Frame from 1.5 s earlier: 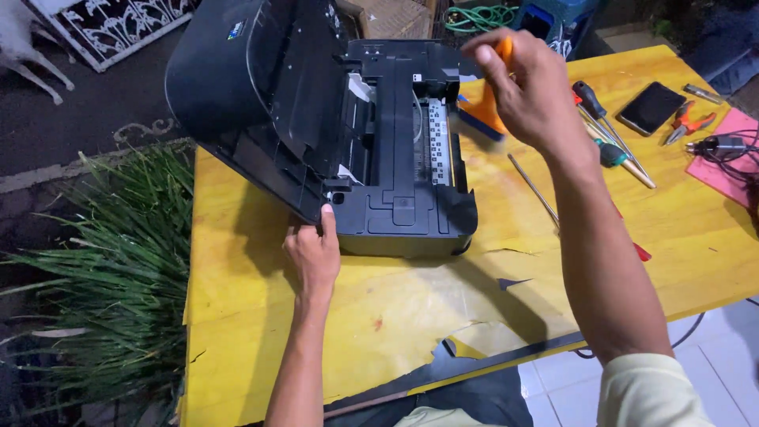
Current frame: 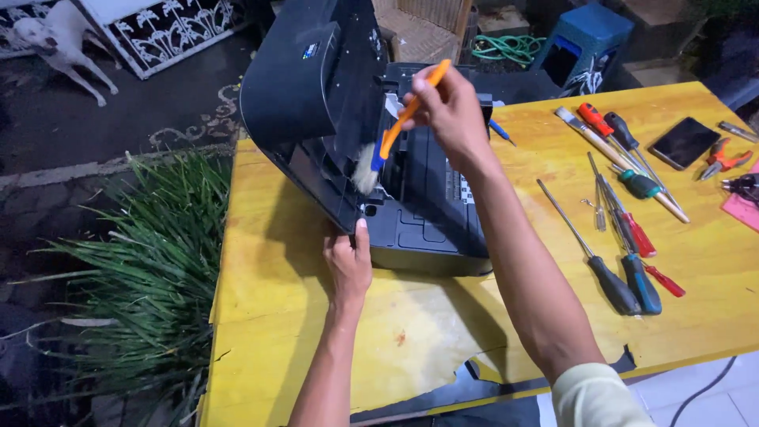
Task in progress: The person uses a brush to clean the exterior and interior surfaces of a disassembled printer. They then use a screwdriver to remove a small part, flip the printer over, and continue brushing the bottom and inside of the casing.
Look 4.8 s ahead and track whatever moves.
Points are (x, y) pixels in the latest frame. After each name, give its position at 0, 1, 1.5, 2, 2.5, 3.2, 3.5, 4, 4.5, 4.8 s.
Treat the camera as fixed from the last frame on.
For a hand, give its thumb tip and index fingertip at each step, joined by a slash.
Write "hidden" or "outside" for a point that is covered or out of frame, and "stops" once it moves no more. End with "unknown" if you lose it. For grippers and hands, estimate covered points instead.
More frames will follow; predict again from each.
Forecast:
black printer casing with lid: (397, 166) (392, 164) (358, 163) (350, 170) (360, 164) (370, 172) (379, 173) (382, 175) (416, 153) (422, 155)
printer base with print mechanism: (457, 187) (462, 190) (428, 184) (398, 210) (408, 203) (407, 211) (398, 223) (390, 226) (423, 206) (428, 207)
wide orange-handled brush: (393, 135) (407, 142) (320, 165) (339, 125) (476, 97) (567, 176) (592, 220) (601, 268) (618, 255) (628, 255)
left hand: (363, 225)/(367, 227) (344, 225)/(347, 227) (268, 201)/(270, 198) (250, 191)/(250, 199) (374, 235)/(298, 215) (358, 251)/(296, 208) (328, 249)/(274, 191) (261, 226)/(240, 218) (380, 215)/(301, 199) (376, 214)/(323, 202)
right hand: (414, 82)/(412, 82) (457, 91)/(446, 86) (356, 120)/(344, 115) (383, 89)/(378, 83) (532, 37)/(522, 42) (470, 134)/(514, 129) (483, 166)/(536, 169) (505, 187)/(537, 185) (533, 171)/(562, 168) (537, 174)/(567, 172)

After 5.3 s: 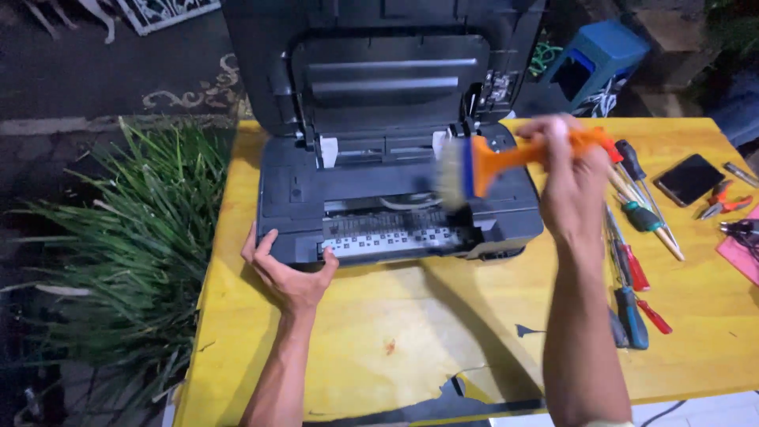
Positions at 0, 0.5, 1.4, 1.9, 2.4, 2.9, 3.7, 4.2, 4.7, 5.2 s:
black printer casing with lid: (389, 180) (389, 178) (385, 179) (376, 174) (392, 160) stops
wide orange-handled brush: (496, 161) (460, 169) (494, 195) (549, 186) (561, 247) (577, 254) (581, 245) (594, 231) stops
long black-handled screwdriver: (617, 326) (617, 326) (617, 326) (617, 326) (617, 326) (596, 304) (609, 301) (632, 286) (645, 281) (646, 298)
teal and black screwdriver: (631, 316) (631, 316) (631, 316) (631, 316) (631, 316) (614, 306) (617, 303) (630, 288) hidden hidden
left hand: (323, 246)/(274, 235) (327, 247)/(276, 229) (326, 247)/(274, 228) (313, 251)/(266, 234) (397, 269)/(386, 248) (531, 314)/(529, 274) (580, 313)/(589, 269) (603, 296)/(602, 252) (596, 284)/(595, 240) (580, 271)/(581, 249)
right hand: (556, 123)/(519, 138) (489, 143)/(476, 154) (509, 190)/(499, 186) (547, 221)/(542, 217) (532, 307)/(531, 286) (610, 316)/(634, 304) (600, 297)/(615, 303) (618, 288)/(633, 296) (643, 274)/(644, 270) (628, 244)/(624, 246)

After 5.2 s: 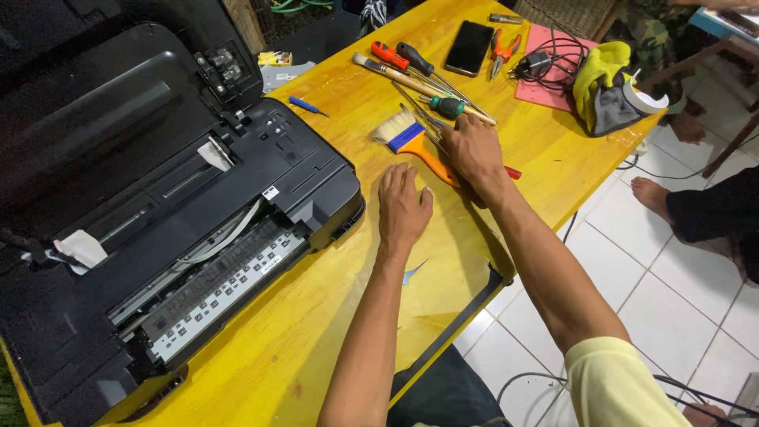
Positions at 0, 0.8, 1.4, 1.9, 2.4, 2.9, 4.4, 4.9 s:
printer base with print mechanism: (219, 285) (219, 285) (219, 285) (219, 285) (206, 298) stops
small thin clear-handled screwdriver: (434, 138) (437, 143) (440, 145) (436, 214) (362, 251) (389, 218) (357, 243) (361, 251)
left hand: (425, 191)/(415, 171) (423, 188)/(417, 174) (421, 188)/(417, 177) (402, 231)/(403, 227) (321, 238)/(310, 233) (324, 237)/(311, 239) (329, 229)/(315, 235) (326, 230)/(313, 233)
right hand: (450, 138)/(450, 140) (452, 138)/(457, 136) (457, 134)/(463, 132) (431, 219)/(432, 214) (375, 257)/(370, 257) (405, 226)/(401, 217) (372, 254)/(365, 248) (375, 261)/(368, 253)

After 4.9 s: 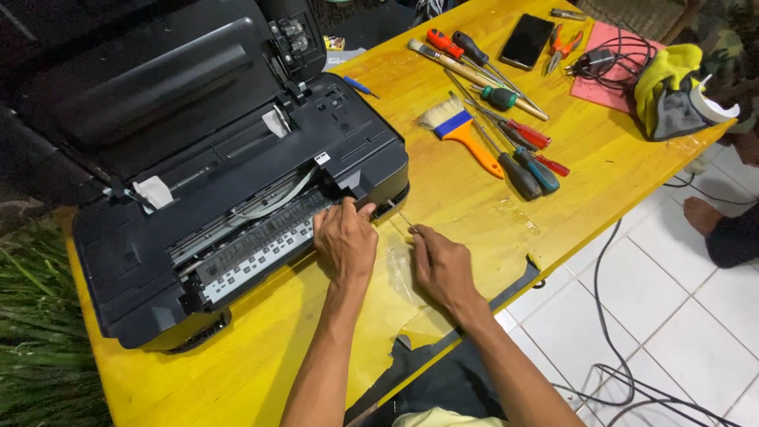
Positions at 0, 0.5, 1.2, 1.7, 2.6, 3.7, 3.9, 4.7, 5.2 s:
black printer casing with lid: (231, 174) (234, 175) (247, 185) (235, 180) (211, 179) (209, 177) (207, 178) (204, 179) (216, 172)
printer base with print mechanism: (259, 249) (263, 254) (272, 250) (252, 260) (215, 277) (184, 295) (166, 305) (140, 325) (139, 348)
small thin clear-handled screwdriver: (408, 223) (446, 200) (410, 136) (392, 126) (364, 124) (365, 127) (366, 123) (370, 115) (404, 156)
left hand: (372, 203)/(358, 206) (361, 224)/(352, 213) (140, 308)/(119, 302) (129, 324)/(116, 313) (116, 328)/(96, 317) (91, 311)/(90, 299) (83, 320)/(78, 300) (80, 332)/(80, 311) (94, 312)/(92, 294)
right hand: (416, 238)/(409, 231) (437, 212)/(432, 214) (400, 146)/(385, 154) (383, 134)/(375, 141) (358, 129)/(347, 134) (368, 121)/(351, 134) (372, 118)/(354, 140) (376, 114)/(355, 135) (407, 162)/(418, 156)

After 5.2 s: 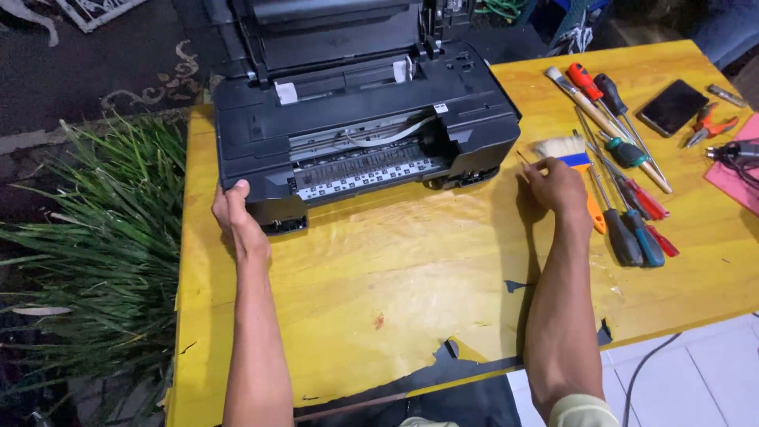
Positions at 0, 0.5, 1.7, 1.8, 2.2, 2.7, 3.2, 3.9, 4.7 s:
black printer casing with lid: (359, 107) (357, 108) (362, 100) (362, 101) (378, 110) (373, 109) (371, 115) (381, 105) (384, 38)
small thin clear-handled screwdriver: (527, 163) hidden hidden hidden hidden hidden hidden (531, 185) (531, 185)
left hand: (243, 168)/(238, 155) (240, 167)/(226, 151) (235, 187)/(225, 159) (238, 186)/(227, 157) (186, 181)/(216, 154) (204, 160)/(217, 158) (208, 171)/(211, 175) (222, 185)/(195, 166) (203, 84)/(233, 61)
right hand: (523, 171)/(532, 171) (503, 82)/(491, 103) (503, 95)/(501, 95) (497, 99)/(497, 97) (489, 99)/(493, 98) (487, 129)/(492, 98) (510, 173)/(507, 108) (523, 107)/(527, 71) (562, 61)/(576, 15)

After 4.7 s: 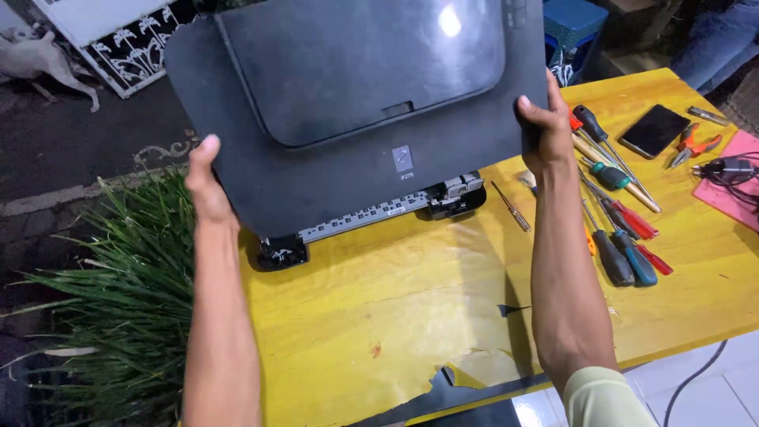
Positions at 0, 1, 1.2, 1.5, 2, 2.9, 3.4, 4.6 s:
black printer casing with lid: (362, 95) (344, 99) (342, 102) (347, 102) (350, 102) (356, 101) (371, 104) (376, 99)
wide orange-handled brush: (587, 237) (555, 196) (559, 201) (562, 200) (497, 120) (412, 135) (259, 150) (186, 238)
left hand: (213, 142)/(239, 122) (249, 157)/(242, 131) (246, 148)/(245, 125) (254, 148)/(254, 126) (238, 129)/(244, 128) (233, 132)/(247, 132) (238, 128)/(253, 125) (230, 142)/(258, 151)
right hand: (518, 102)/(529, 63) (551, 216)/(558, 201) (575, 241)/(591, 227) (582, 232)/(604, 233) (531, 160)/(535, 150) (449, 162)/(452, 149) (354, 130)/(350, 132) (279, 231)/(268, 226)

